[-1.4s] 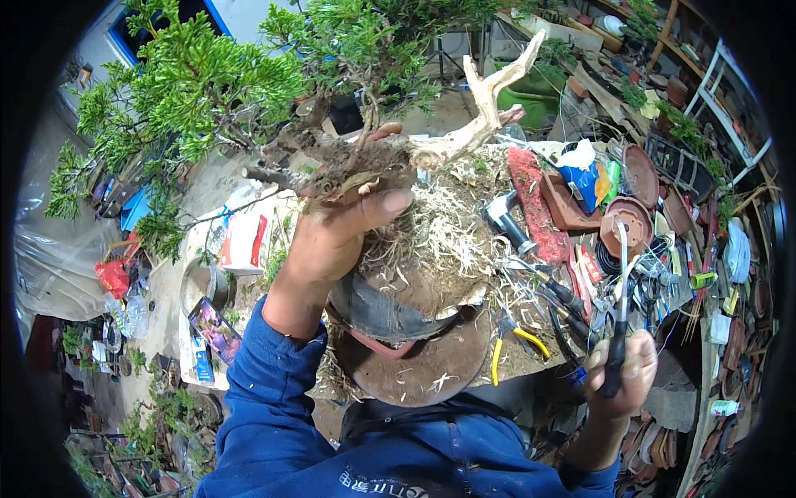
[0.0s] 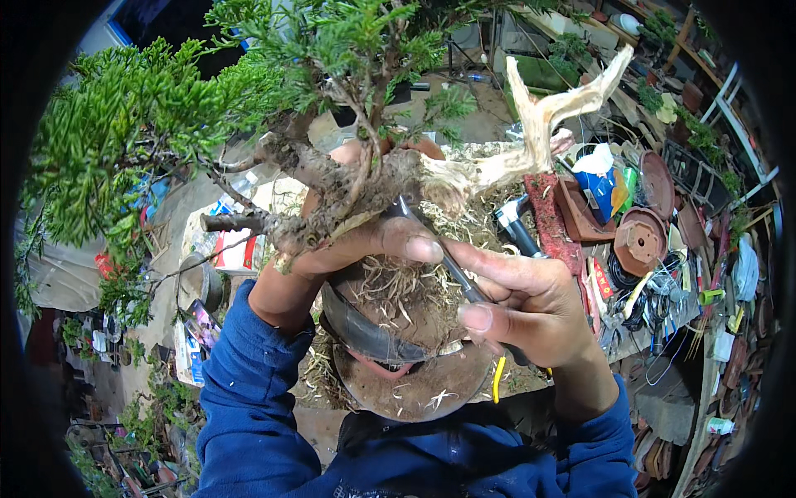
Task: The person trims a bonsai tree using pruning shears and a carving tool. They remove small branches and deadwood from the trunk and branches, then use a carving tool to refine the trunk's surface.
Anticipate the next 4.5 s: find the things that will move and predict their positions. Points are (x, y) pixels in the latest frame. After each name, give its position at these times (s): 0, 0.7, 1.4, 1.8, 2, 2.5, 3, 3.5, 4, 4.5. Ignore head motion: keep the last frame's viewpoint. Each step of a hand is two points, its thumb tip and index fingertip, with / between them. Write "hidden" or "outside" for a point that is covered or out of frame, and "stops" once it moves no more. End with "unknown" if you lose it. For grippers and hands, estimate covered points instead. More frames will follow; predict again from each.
juniper bonsai tree in black pot: (367, 193) (371, 195) (348, 197) (350, 193) (347, 191) (354, 191) (353, 189) (343, 188) (331, 193) (336, 183)
curved steel carving tool with black handle: (466, 284) (464, 293) (424, 295) (450, 300) (451, 283) (449, 309) (452, 282) (421, 280) (416, 284) (408, 283)
left hand: (438, 257)/(429, 153) (441, 248)/(425, 158) (419, 227)/(397, 142) (410, 242)/(388, 138) (414, 249)/(397, 132) (424, 262)/(420, 139) (431, 246)/(414, 133) (402, 232)/(385, 139) (395, 219)/(386, 143) (391, 211)/(378, 134)
right hand: (465, 322)/(444, 245) (452, 338)/(441, 247) (402, 312)/(416, 244) (420, 340)/(425, 249) (429, 326)/(418, 234) (432, 335)/(438, 255) (446, 309)/(426, 232) (406, 299)/(404, 232) (405, 300)/(399, 239) (379, 293)/(401, 231)

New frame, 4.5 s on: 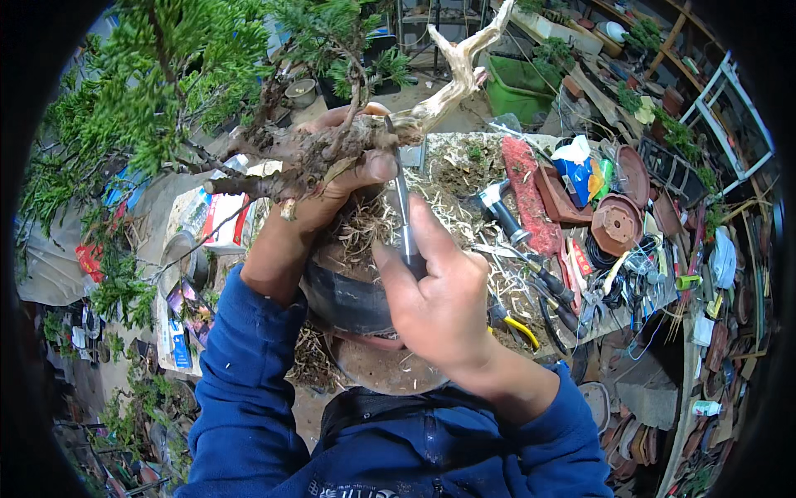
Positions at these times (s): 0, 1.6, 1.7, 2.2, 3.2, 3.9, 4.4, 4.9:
juniper bonsai tree in black pot: (342, 147) (358, 150) (358, 150) (360, 149) (363, 147) (369, 149) (373, 148) (365, 151)
curved steel carving tool with black handle: (408, 237) (414, 261) (414, 261) (415, 258) (445, 240) (435, 230) stops
left hand: (395, 169)/(381, 109) (378, 195)/(400, 112) (385, 190)/(402, 113) (403, 167)/(405, 120) (404, 194)/(401, 114) (411, 190)/(418, 118) (407, 199)/(414, 125) (397, 215)/(409, 113)
right hand: (380, 246)/(403, 188) (418, 239)/(354, 239) (418, 240)/(354, 239) (422, 261)/(365, 233) (444, 222)/(408, 249) (437, 218)/(415, 258) (434, 212)/(409, 249) (439, 215)/(432, 261)

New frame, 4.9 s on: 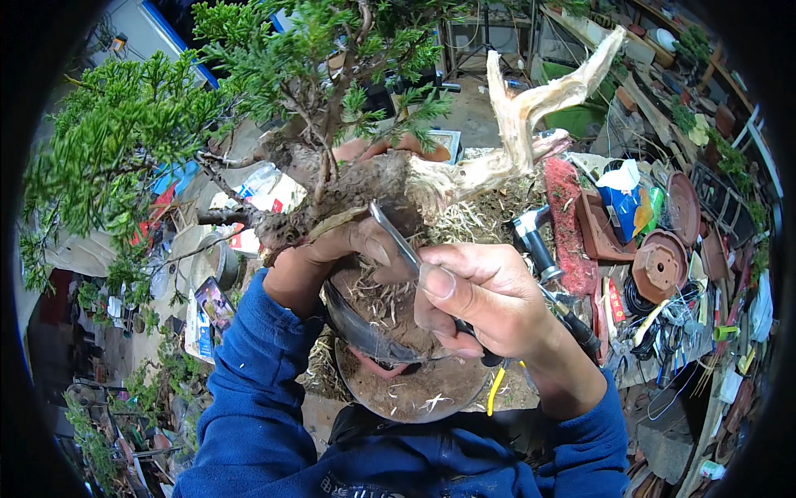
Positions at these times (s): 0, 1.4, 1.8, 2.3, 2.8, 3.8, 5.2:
juniper bonsai tree in black pot: (361, 187) (351, 185) (352, 187) (356, 181) (333, 182) (342, 183) (353, 189)
curved steel carving tool with black handle: (429, 280) (423, 282) (429, 280) (438, 282) (418, 290) stops
left hand: (385, 265)/(419, 138) (411, 247)/(422, 134) (399, 233)/(414, 135) (410, 219)/(406, 138) (388, 227)/(380, 131) (394, 215)/(381, 138) (381, 179)/(414, 147)
right hand: (430, 270)/(423, 314) (415, 269)/(394, 275) (422, 261)/(396, 272) (413, 247)/(399, 274) (392, 270)/(384, 276) (394, 242)/(391, 292) (403, 285)/(385, 301)

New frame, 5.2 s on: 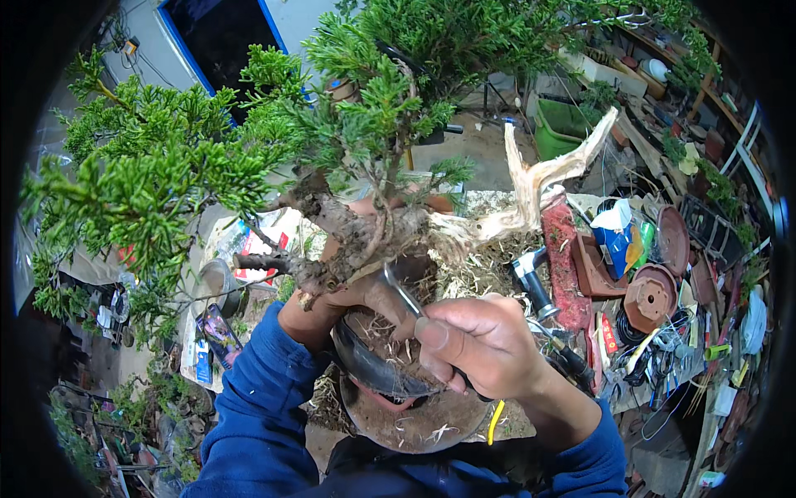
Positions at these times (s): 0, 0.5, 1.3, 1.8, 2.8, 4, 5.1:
juniper bonsai tree in black pot: (373, 234) (377, 236) (381, 236) (384, 229) (382, 228) (399, 224) (415, 236)
curved steel carving tool with black handle: (432, 330) (439, 332) (449, 327) (459, 333) (474, 349) (481, 359) (486, 370)
left hand: (404, 229)/(430, 196) (413, 283)/(436, 194) (414, 277)/(454, 196) (439, 272)/(438, 170) (405, 233)/(407, 252) (382, 235)/(398, 229) (368, 259)/(416, 239)
right hand: (422, 327)/(401, 341) (425, 320)/(408, 352) (434, 316)/(412, 340) (444, 337)/(421, 310) (450, 278)/(450, 344) (463, 295)/(428, 323) (474, 317)/(435, 335)

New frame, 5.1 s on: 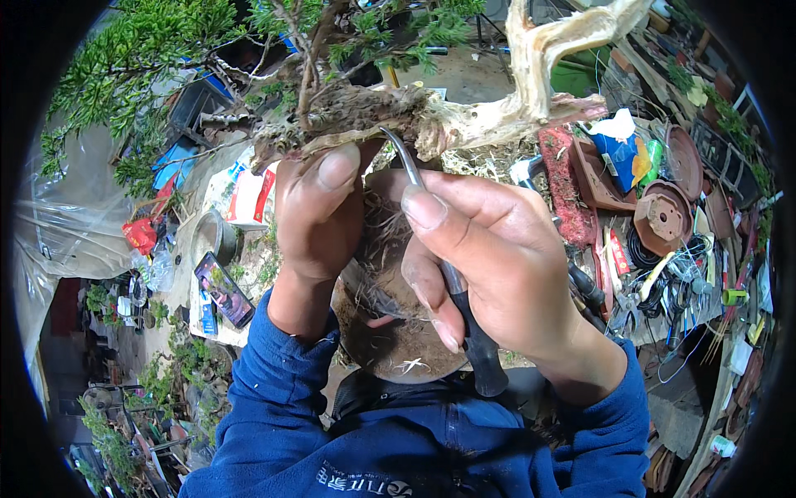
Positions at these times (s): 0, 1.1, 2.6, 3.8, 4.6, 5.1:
juniper bonsai tree in black pot: (361, 124) (367, 123) (375, 125) (391, 110) (386, 107) (382, 108)
curved steel carving tool with black handle: (448, 261) (403, 278) (446, 241) (565, 234) (533, 223) (515, 230)
left hand: (310, 153)/(365, 130) (267, 179)/(336, 139) (369, 140)/(378, 188) (435, 105)/(438, 121) (452, 105)/(438, 117) (441, 99)/(434, 122)
right hand: (418, 189)/(385, 224) (370, 258)/(336, 223) (407, 223)/(387, 227) (577, 203)/(504, 125) (455, 178)/(457, 145) (438, 147)/(428, 129)

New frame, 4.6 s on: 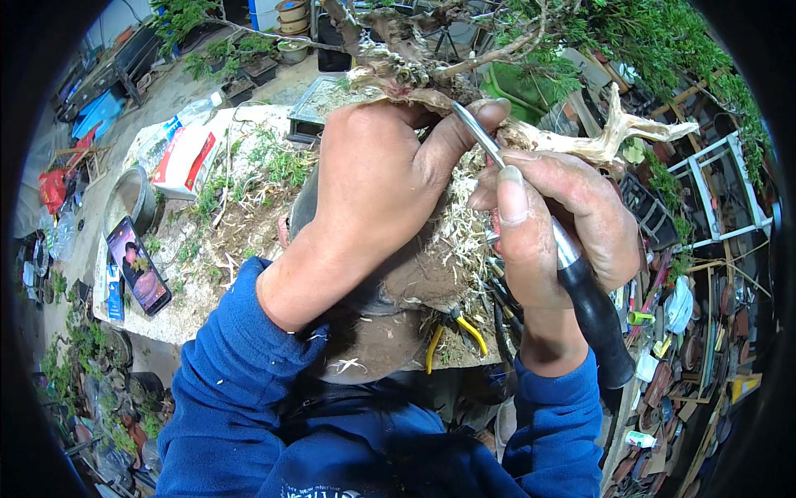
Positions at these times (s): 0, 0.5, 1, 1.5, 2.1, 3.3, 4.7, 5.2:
juniper bonsai tree in black pot: (417, 100) (417, 100) (426, 112) (432, 124) (418, 111) (355, 87) (362, 78) (368, 85)
curved steel carving tool with black handle: (556, 239) (559, 242) (538, 287) (534, 333) (518, 321) (463, 209) (466, 217) (479, 226)
left hand: (488, 123)/(457, 126) (487, 116)/(457, 130) (493, 140)/(473, 130) (484, 183)/(455, 144) (462, 147)/(445, 139) (350, 137)/(415, 52) (405, 134)/(404, 61) (423, 153)/(399, 53)
right hand: (486, 188)/(512, 164) (502, 161)/(510, 145) (493, 198)/(512, 182) (479, 290)/(506, 264) (466, 316)/(486, 297) (395, 184)/(408, 137) (400, 196)/(411, 152) (414, 204)/(427, 170)

